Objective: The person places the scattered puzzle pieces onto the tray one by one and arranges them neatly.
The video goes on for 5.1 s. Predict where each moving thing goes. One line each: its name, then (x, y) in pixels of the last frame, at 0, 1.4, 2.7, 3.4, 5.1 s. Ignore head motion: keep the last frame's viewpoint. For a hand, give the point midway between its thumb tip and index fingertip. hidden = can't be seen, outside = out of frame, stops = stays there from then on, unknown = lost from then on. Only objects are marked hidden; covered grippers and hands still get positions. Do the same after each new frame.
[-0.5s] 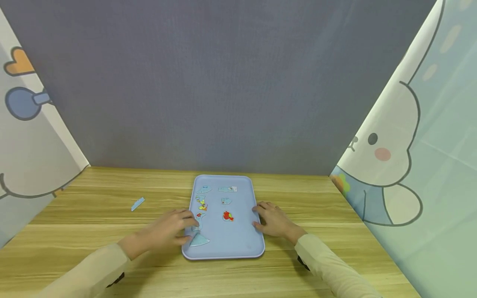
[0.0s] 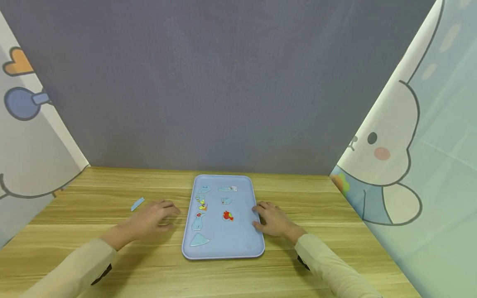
light blue puzzle piece: (138, 204) (138, 203) (139, 202) (141, 201) (165, 211)
left hand: (172, 224) (134, 206) (133, 207) (136, 206) (160, 217)

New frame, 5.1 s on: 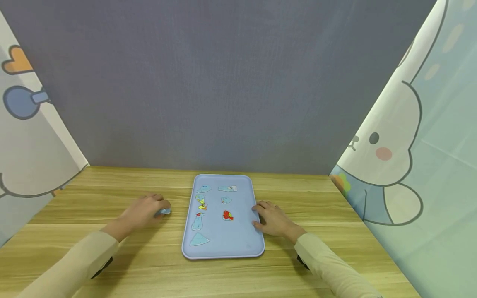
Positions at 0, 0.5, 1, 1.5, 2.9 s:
light blue puzzle piece: (165, 211) (177, 216) (192, 221) (204, 226) hidden
left hand: (160, 217) (175, 221) (188, 226) (202, 232) unknown

